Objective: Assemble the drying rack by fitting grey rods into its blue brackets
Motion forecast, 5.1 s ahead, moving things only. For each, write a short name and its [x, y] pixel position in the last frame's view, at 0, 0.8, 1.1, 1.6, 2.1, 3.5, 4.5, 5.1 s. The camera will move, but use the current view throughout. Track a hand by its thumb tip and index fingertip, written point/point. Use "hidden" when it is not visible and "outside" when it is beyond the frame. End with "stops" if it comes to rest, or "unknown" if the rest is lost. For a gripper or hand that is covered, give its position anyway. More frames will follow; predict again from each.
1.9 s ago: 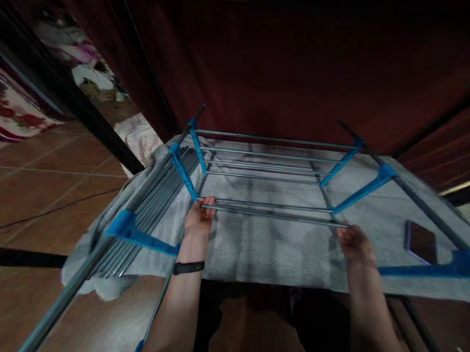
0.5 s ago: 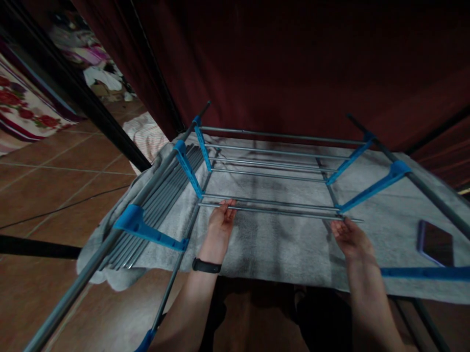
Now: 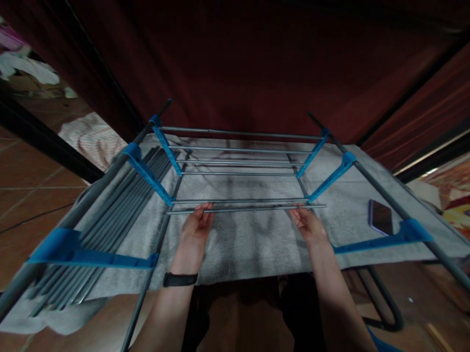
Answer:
grey metal rod: [248, 209] [237, 209] [237, 210] [250, 211] [258, 212] [248, 217] [257, 221] [249, 220]
left hand: [206, 212]/[200, 207] [210, 210]/[206, 209] [211, 208]/[210, 208] [225, 214]/[222, 212] [232, 217]/[229, 214] [250, 223]/[254, 217] [256, 228]/[258, 223] [247, 225]/[253, 219]
right hand: [297, 207]/[302, 206] [287, 208]/[292, 209] [287, 206]/[291, 209] [284, 210]/[287, 208] [281, 210]/[286, 210] [278, 212]/[281, 211] [283, 215]/[285, 210] [290, 211]/[293, 210]

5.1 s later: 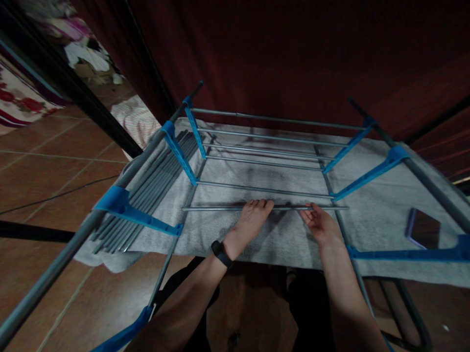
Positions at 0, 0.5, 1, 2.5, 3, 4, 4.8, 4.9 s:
grey metal rod: [266, 208] [266, 209] [265, 209] [260, 202] [269, 206] [276, 204] [269, 205] [268, 205]
left hand: [264, 213]/[271, 208] [265, 213]/[271, 210] [265, 214]/[273, 209] [242, 202]/[248, 202] [235, 204]/[239, 204] [242, 203]/[249, 199] [254, 207]/[256, 208] [254, 206]/[257, 206]
right hand: [311, 206]/[315, 205] [313, 207]/[315, 205] [314, 208]/[316, 205] [336, 212]/[339, 210] [341, 218]/[347, 214] [318, 209]/[323, 208] [309, 207]/[313, 205] [307, 207]/[310, 205]

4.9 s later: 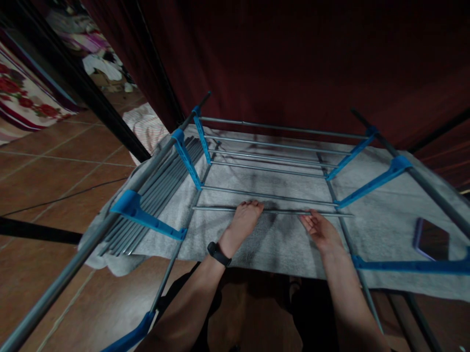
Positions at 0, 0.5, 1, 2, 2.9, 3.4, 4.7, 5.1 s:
grey metal rod: [272, 211] [270, 210] [268, 210] [259, 206] [269, 206] [277, 209] [280, 204] [276, 201]
left hand: [258, 212]/[261, 212] [265, 215]/[262, 211] [263, 214]/[263, 211] [235, 206]/[239, 205] [225, 201]/[231, 202] [219, 197]/[224, 197] [219, 184]/[212, 172] [208, 176]/[203, 171]
right hand: [311, 213]/[314, 212] [306, 214]/[311, 213] [304, 212]/[308, 213] [329, 215]/[332, 214] [345, 220]/[355, 218] unknown

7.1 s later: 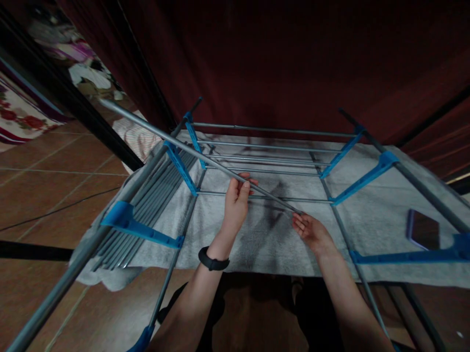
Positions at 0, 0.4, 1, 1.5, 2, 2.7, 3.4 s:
grey metal rod: [224, 169] [221, 147] [236, 124] [280, 136] [275, 185] [252, 202] [258, 211]
left hand: [250, 182]/[249, 177] [257, 186]/[256, 177] [247, 185]/[248, 177] [235, 186]/[240, 180] [228, 196]/[235, 191] [222, 205]/[232, 202] [231, 213]/[238, 211]
right hand: [300, 219]/[303, 215] [277, 222]/[277, 220] [283, 218]/[281, 213] [292, 216]/[291, 210] [297, 214]/[296, 208] [319, 211]/[323, 207] [332, 212]/[337, 213]

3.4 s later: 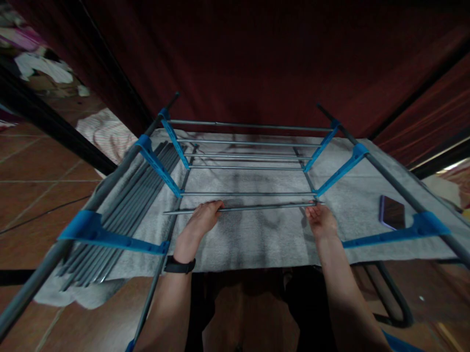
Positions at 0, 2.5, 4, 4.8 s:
grey metal rod: [246, 208] [257, 215] [256, 200] [247, 199]
left hand: [218, 213]/[225, 210] [239, 219]/[245, 211] [190, 201]/[185, 193] [201, 198]/[196, 196]
right hand: [315, 204]/[320, 205] [328, 213]/[342, 212] [323, 199]/[334, 200] [314, 196]/[317, 199]

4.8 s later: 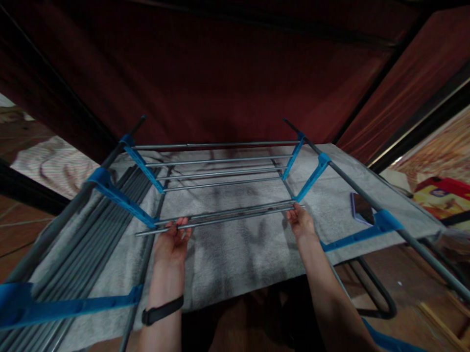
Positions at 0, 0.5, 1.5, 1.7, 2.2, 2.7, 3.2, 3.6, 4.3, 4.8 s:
grey metal rod: [229, 219] [229, 217] [234, 217] [233, 217] [234, 217] [237, 216] [243, 215] [243, 220] [241, 224] [242, 226]
left hand: [178, 226]/[173, 224] [196, 222]/[193, 222] [217, 219]/[214, 219] [219, 220]/[218, 219] [222, 220]/[221, 219] [224, 218]/[225, 221] [241, 224]/[241, 228] [237, 231]/[245, 222] [233, 231]/[242, 226] [244, 233]/[248, 223]
right hand: [294, 204]/[297, 207] [287, 207]/[288, 205] [273, 210]/[275, 208] [272, 209]/[274, 209] [269, 207]/[272, 209] [269, 206]/[273, 210] [275, 205]/[279, 210] [274, 208]/[276, 210] [283, 212]/[285, 209] [286, 211]/[288, 208]

